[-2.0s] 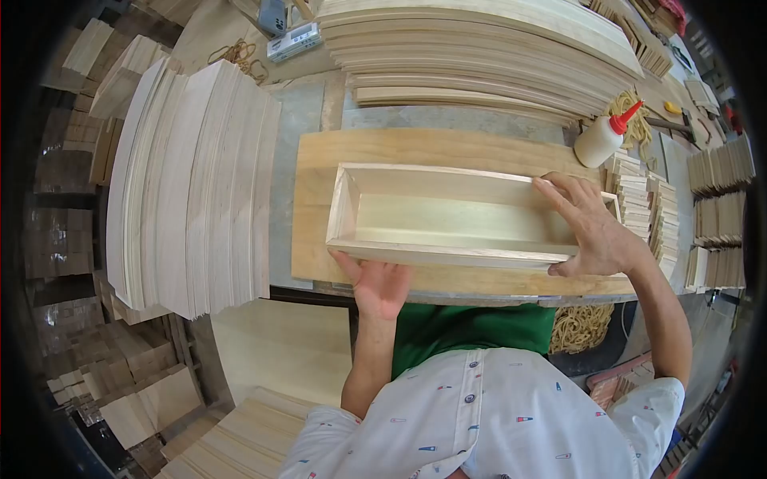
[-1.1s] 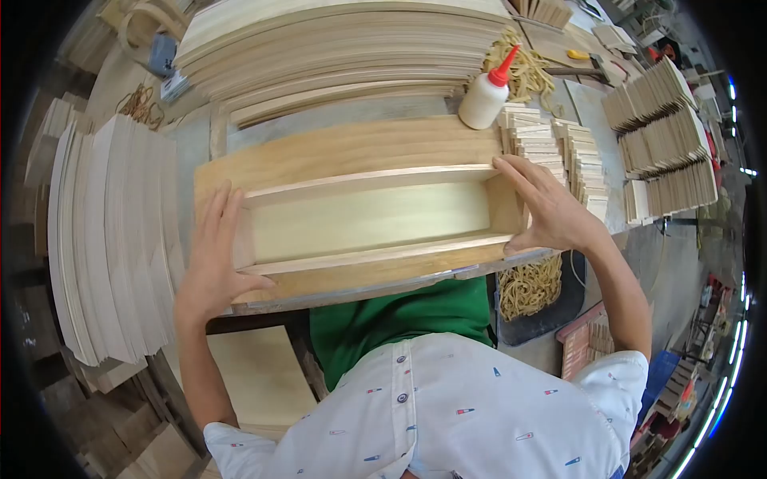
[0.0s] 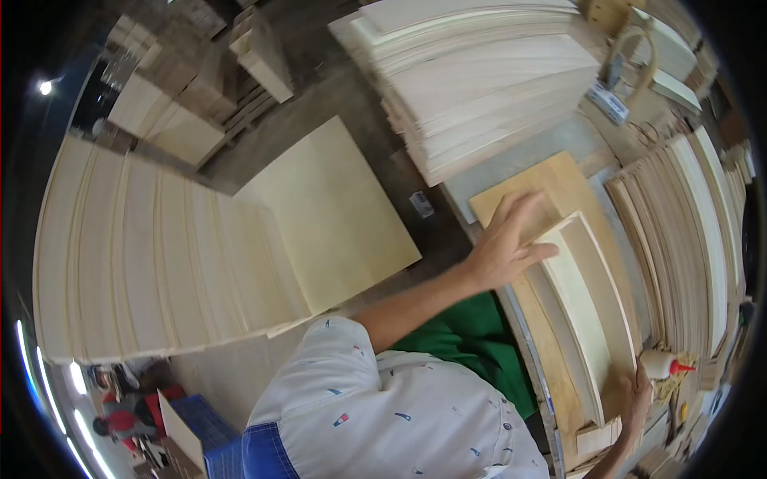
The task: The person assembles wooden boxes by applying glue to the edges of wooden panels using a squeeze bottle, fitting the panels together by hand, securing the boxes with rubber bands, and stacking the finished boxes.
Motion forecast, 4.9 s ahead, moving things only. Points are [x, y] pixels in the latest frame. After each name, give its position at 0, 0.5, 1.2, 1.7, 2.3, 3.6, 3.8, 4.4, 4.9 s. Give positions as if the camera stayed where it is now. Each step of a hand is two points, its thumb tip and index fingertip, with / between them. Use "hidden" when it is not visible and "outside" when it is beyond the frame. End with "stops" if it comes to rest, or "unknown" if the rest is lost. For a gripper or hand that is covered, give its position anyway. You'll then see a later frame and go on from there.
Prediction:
open wooden box: [587, 317] [396, 270] [299, 252] [288, 251] [340, 254] stops
long grooved wooden side panel: hidden hidden hidden hidden hidden [593, 325] [568, 342] [569, 348] [573, 351]
left hand: [548, 265]/[545, 203] [435, 345]/[431, 306] [302, 278]/[288, 270] [317, 268]/[296, 249] [534, 245]/[539, 231] [554, 267]/[562, 226] [514, 290]/[530, 250] [513, 289]/[559, 246] [513, 282]/[558, 243]
right hand: [625, 381]/[634, 360] [530, 333]/[530, 294] [394, 306]/[393, 290] [417, 312]/[415, 299] [687, 375]/[691, 366] [597, 393]/[616, 393] [561, 417]/[590, 412] [566, 409]/[611, 396] [571, 411]/[609, 403]

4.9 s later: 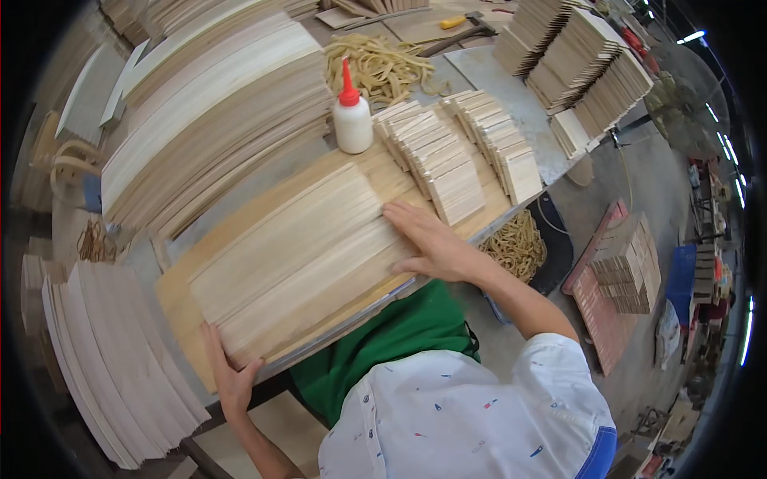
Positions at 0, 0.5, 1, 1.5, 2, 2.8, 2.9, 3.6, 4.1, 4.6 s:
white glue bottle with red nozzle: [352, 122] [353, 122] [354, 127] [312, 266] [280, 211] [191, 232] [189, 235] [321, 149] [391, 116] [247, 250]
long grooved wooden side panel: [319, 289] [322, 285] [296, 294] [263, 321] [263, 321] [257, 309] [257, 310] [284, 300] [294, 295] [273, 312]
left hand: [259, 365]/[215, 324] [246, 341]/[227, 320] [275, 348]/[252, 320] [290, 291]/[284, 263] [265, 348]/[214, 309] [246, 361]/[199, 316] [245, 360]/[200, 315] [246, 359]/[202, 314] [250, 361]/[201, 314] [243, 359]/[201, 316]
right hand: [398, 270]/[389, 211] [354, 136]/[369, 92] [344, 152]/[354, 109] [326, 307]/[321, 216] [272, 239]/[269, 192] [176, 259]/[179, 219] [176, 262]/[176, 222] [308, 171]/[314, 131] [378, 130]/[392, 96] [233, 275]/[233, 238]

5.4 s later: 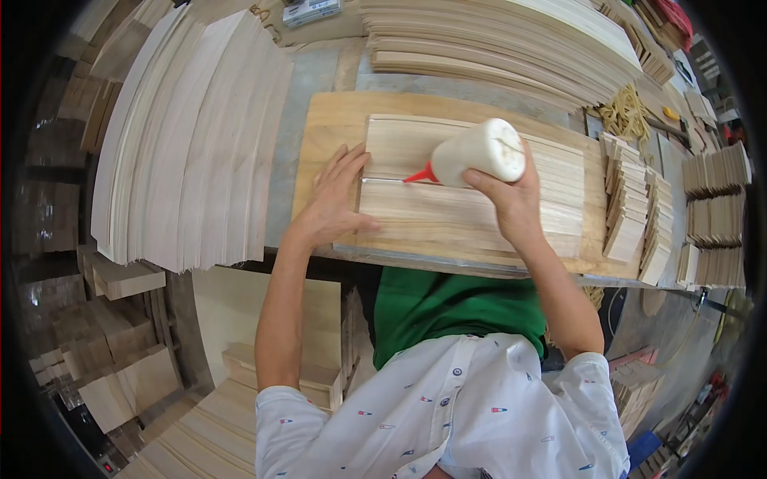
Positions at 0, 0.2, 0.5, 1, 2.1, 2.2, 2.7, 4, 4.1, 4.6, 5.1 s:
white glue bottle with red nozzle: [475, 156] [553, 179] [624, 211] [654, 219] [640, 213] [639, 226] [632, 269] [355, 159] [357, 160] [376, 96] [409, 51]
long grooved wooden side panel: [467, 214] [465, 217] [480, 223] [498, 213] [498, 213] [499, 214] [498, 215] [491, 227] [493, 229] [474, 212] [473, 216]
left hand: [374, 227]/[365, 157] [374, 226]/[367, 158] [376, 226]/[374, 155] [414, 240]/[425, 161] [461, 256]/[490, 189] [461, 257]/[490, 186] [461, 256]/[491, 188] [465, 249]/[469, 182] stops
right hand: [464, 173]/[486, 133] [548, 196]/[570, 162] [624, 221]/[641, 198] [660, 225]/[665, 212] [645, 214]/[653, 213] [644, 227]/[653, 224] [639, 274]/[647, 266] [346, 189]/[341, 138] [348, 190]/[342, 140] [367, 118]/[365, 77] [403, 60]/[409, 31]

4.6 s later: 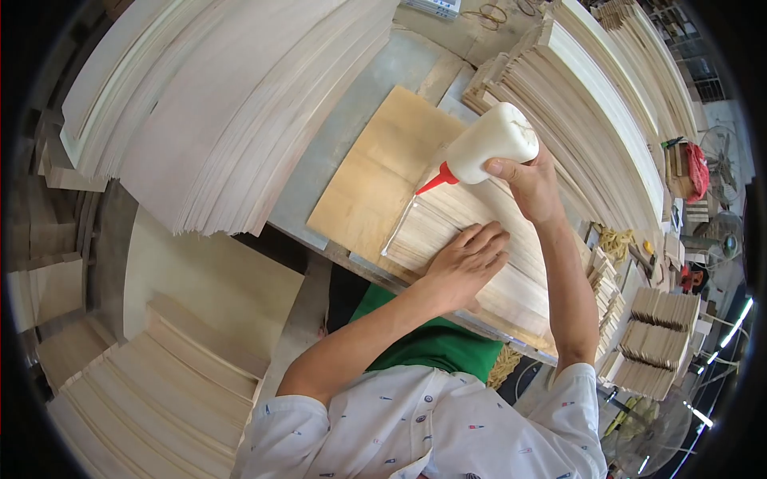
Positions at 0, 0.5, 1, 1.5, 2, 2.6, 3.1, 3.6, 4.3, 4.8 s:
white glue bottle with red nozzle: [489, 144] [530, 123] [644, 239] [587, 237] [591, 233] stops
long grooved wooden side panel: [477, 268] [470, 270] [456, 273] [451, 267] [457, 264] [446, 259] stops
thin plywood bottom panel: hidden hidden hidden hidden hidden outside outside outside [554, 288] [553, 286]
left hand: [472, 303]/[504, 253] [474, 303]/[506, 255] [479, 309]/[512, 259] [477, 311]/[511, 258] [473, 314]/[510, 261] [245, 104]/[218, 53] [194, 83]/[188, 55] [159, 35]/[132, 53] [509, 249]/[519, 243] [507, 246]/[525, 242]
right hand: [486, 167]/[490, 121] [540, 137]/[545, 108] [669, 252]/[659, 228] [600, 248]/[597, 237] [596, 240]/[598, 223] [567, 313]/[575, 293] [561, 325]/[568, 308] [570, 327]/[577, 310] [580, 306]/[578, 301] [576, 305]/[575, 301]

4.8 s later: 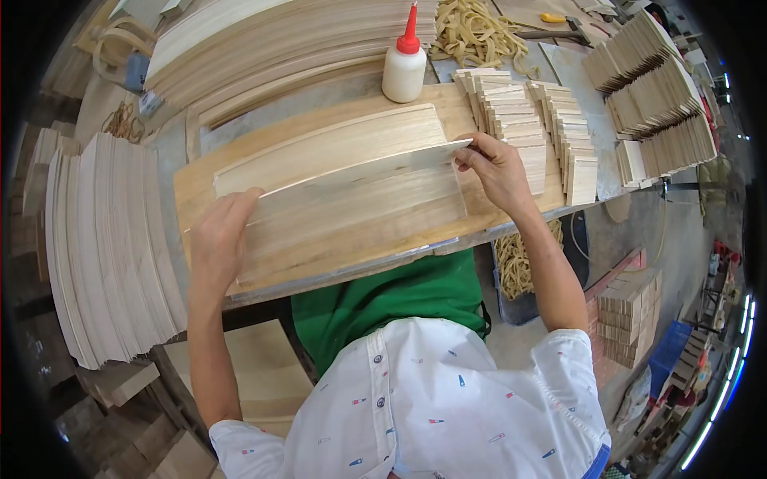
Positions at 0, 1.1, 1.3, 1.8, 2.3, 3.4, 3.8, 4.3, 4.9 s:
small square wooden end piece: hidden hidden [532, 165] [530, 174] [484, 180] [478, 181] [478, 181] [478, 181] [471, 186]
small square wooden end piece: hidden hidden hidden hidden [526, 158] [528, 163] [530, 157] [379, 227] [202, 269]
left hand: [244, 216]/[255, 195] [235, 218]/[237, 203] [287, 201]/[291, 185] [282, 201]/[285, 188] [285, 203]/[288, 189] [288, 213]/[291, 182] [321, 246]/[290, 193] [383, 251]/[350, 207] [203, 287]/[189, 270]
right hand: [457, 155]/[455, 151] [462, 156]/[457, 150] [480, 159]/[485, 131] [535, 191]/[563, 175] [491, 197]/[504, 173] [521, 173]/[547, 151] [510, 176]/[561, 150] [417, 282]/[450, 169] [478, 157]/[470, 135]

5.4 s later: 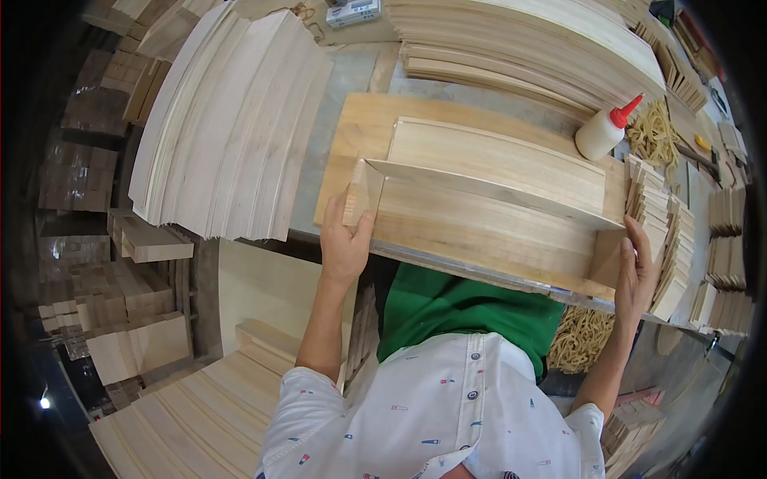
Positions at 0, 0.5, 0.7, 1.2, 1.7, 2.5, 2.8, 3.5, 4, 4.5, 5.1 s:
long grooved wooden side panel: [501, 162] [501, 162] [501, 162] [515, 164] [495, 45] [486, 219] [511, 216] [522, 221] [515, 225] [496, 216] [495, 214]
small square wooden end piece: [609, 257] [611, 257] [618, 254] [618, 254] [618, 254] [618, 254] [618, 254] [627, 261] [626, 267] hidden hidden
left hand: [364, 211]/[355, 190] [357, 223]/[345, 177] [423, 164]/[417, 97] [477, 156]/[480, 124] [495, 81]/[488, 52] [456, 278]/[525, 193] [459, 270]/[506, 185] [472, 268]/[520, 192] [474, 268]/[520, 192] [346, 178]/[344, 152] [355, 242]/[372, 146]
right hand: [627, 239]/[627, 220] [636, 240]/[641, 217] [652, 249]/[657, 229] [665, 296]/[670, 279] [608, 312]/[636, 232] [601, 317]/[626, 236] [630, 315]/[674, 225] [615, 306]/[642, 223] [613, 305]/[637, 225] [638, 255]/[632, 232] [629, 251]/[621, 242]

